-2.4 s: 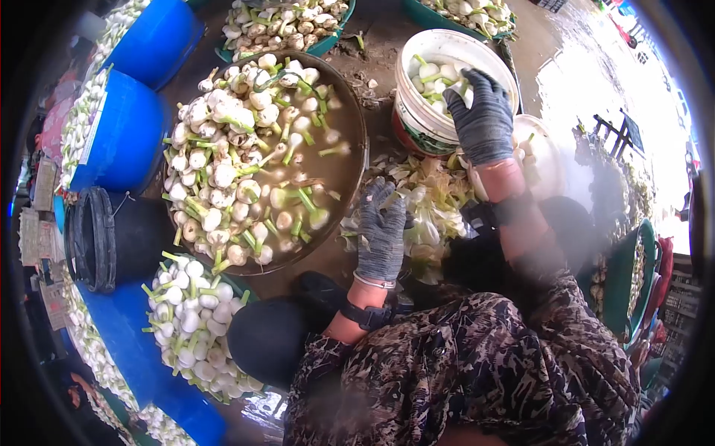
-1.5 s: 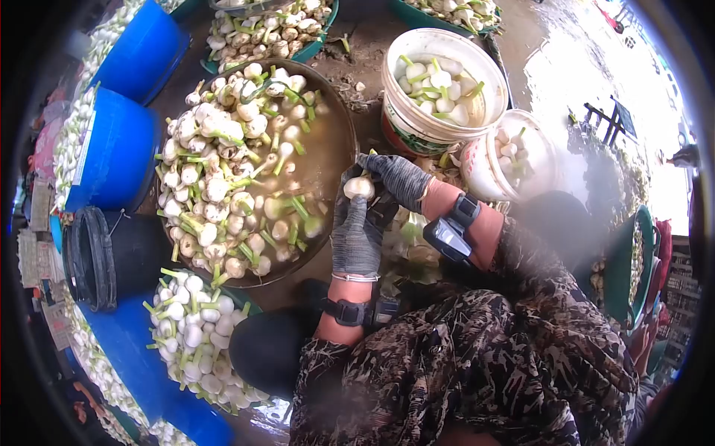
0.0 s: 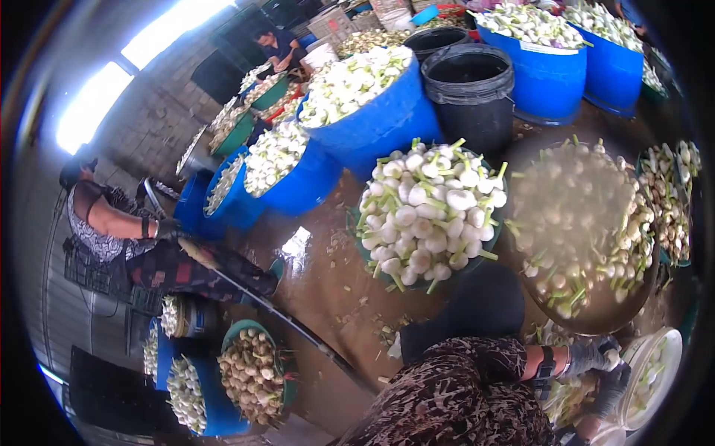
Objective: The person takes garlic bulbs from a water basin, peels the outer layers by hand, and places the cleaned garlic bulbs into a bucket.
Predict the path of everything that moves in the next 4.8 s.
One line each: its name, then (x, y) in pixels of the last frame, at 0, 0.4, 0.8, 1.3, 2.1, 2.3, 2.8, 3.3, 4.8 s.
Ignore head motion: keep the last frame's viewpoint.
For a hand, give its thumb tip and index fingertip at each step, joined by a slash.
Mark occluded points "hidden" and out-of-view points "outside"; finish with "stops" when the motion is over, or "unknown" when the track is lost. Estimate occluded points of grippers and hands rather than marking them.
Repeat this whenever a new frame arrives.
garlic bulb with green stem: (610, 358) (604, 349) (600, 367) (600, 363) (663, 365) hidden hidden hidden hidden
small knife: hidden hidden hidden (625, 351) hidden hidden hidden (625, 370) (627, 360)
left hand: (609, 363)/(616, 351) (607, 352)/(611, 343) (597, 378)/(613, 360) (609, 359)/(615, 357) (601, 357)/(604, 353) (604, 342)/(608, 336) (605, 332)/(608, 332) (612, 374)/(614, 371) (615, 376)/(620, 374)
right hand: (617, 365)/(617, 363) (605, 362)/(611, 350) (604, 374)/(609, 368) (588, 377)/(588, 377) (647, 366)/(651, 366) (616, 306)/(621, 301) (602, 326)/(618, 312) (608, 379)/(611, 378) (619, 396)/(627, 389)

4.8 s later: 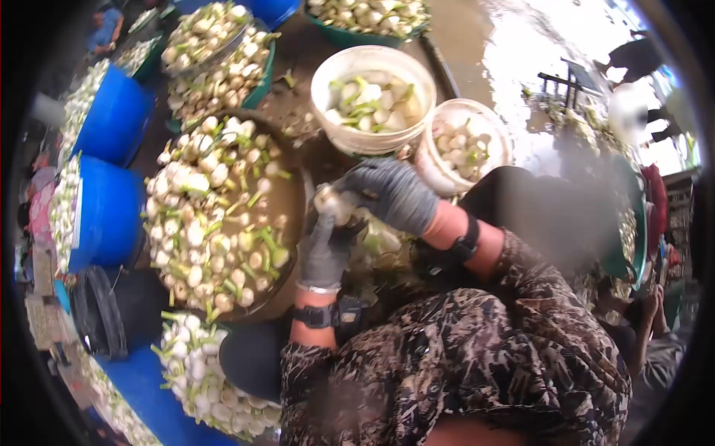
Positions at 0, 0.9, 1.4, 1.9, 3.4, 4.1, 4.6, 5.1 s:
large white garlic bulb: (332, 202) (335, 208) (337, 211) (336, 215) (338, 208) (336, 216) (334, 222) (329, 211)
small knife: (308, 194) (317, 191) (323, 190) (317, 189) (328, 185) (323, 197) (313, 197) (306, 196)
left hand: (325, 215)/(332, 194) (341, 202)/(350, 192) (353, 211)/(347, 210) (326, 203)/(342, 201) (353, 196)/(353, 182) (351, 203)/(345, 187) (340, 231)/(329, 205) (306, 212)/(330, 193)
right hand: (353, 198)/(343, 188) (356, 199)/(360, 192) (357, 210)/(358, 196) (351, 213)/(354, 204) (355, 217)/(358, 208) (348, 225)/(350, 215) (341, 215)/(349, 206) (379, 154)/(374, 161)

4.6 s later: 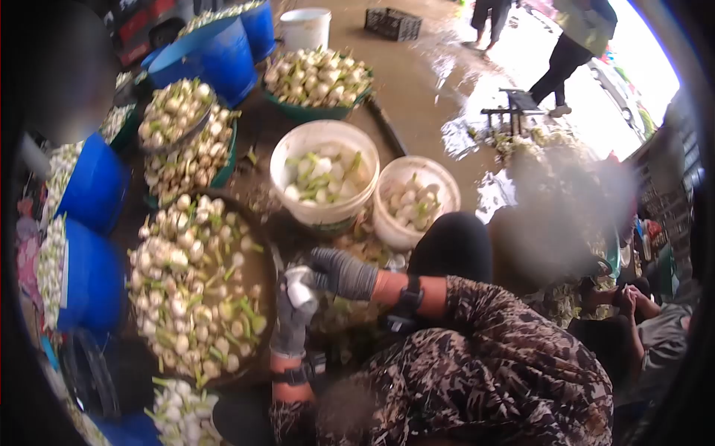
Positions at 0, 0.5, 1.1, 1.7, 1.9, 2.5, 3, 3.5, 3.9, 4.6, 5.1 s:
large white garlic bulb: (298, 285) (293, 277) (291, 267) (292, 267) (304, 268) (324, 275) (322, 272) (330, 281) (395, 178) hidden hidden
small knife: (278, 266) (272, 266) (276, 254) (279, 252) (286, 256) (292, 260) (288, 256) (276, 265) (269, 272) (265, 266) (261, 263)
left hand: (304, 293)/(293, 272) (273, 279)/(292, 262) (287, 276)/(288, 256) (280, 276)/(288, 258) (296, 277)/(305, 256) (313, 282)/(314, 259) (310, 285)/(315, 261) (330, 294)/(315, 266) (297, 289)/(283, 273) (233, 309)/(240, 307) (281, 293)/(264, 277)
right hand: (302, 279)/(309, 271) (329, 223)/(326, 229) (307, 267)/(313, 260) (322, 254)/(322, 240) (317, 273)/(316, 262) (323, 276)/(334, 271) (335, 233)/(335, 250) (336, 259)/(319, 258) (387, 176)/(398, 164) (267, 310)/(265, 301) (266, 258)/(266, 279)

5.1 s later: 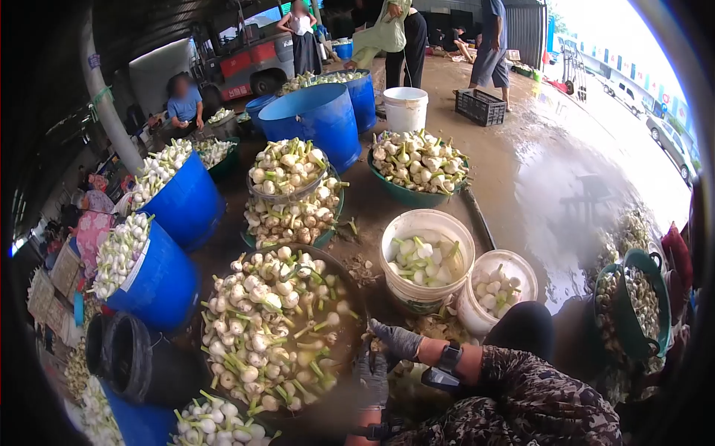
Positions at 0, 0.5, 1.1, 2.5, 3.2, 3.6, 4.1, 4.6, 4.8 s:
garlic bulb with green stem: (377, 342) (392, 341) (390, 345) hidden (396, 361) (399, 357) (399, 363) (371, 351) (399, 347)
left hand: (380, 354)/(366, 338) (389, 345)/(385, 331) (390, 349)/(385, 338) (389, 360)/(398, 355) (400, 359)/(406, 347) (406, 358)/(397, 340) (394, 355)/(388, 341) (378, 345)/(379, 338) (408, 352)/(398, 337)
right hand: (370, 322)/(362, 340) (407, 336)/(407, 330) (403, 341)/(407, 336) (403, 356)/(405, 350) (401, 358)/(401, 352) (405, 350)/(407, 343) (406, 359)/(396, 353) (401, 358)/(399, 343) (401, 344)/(403, 335)

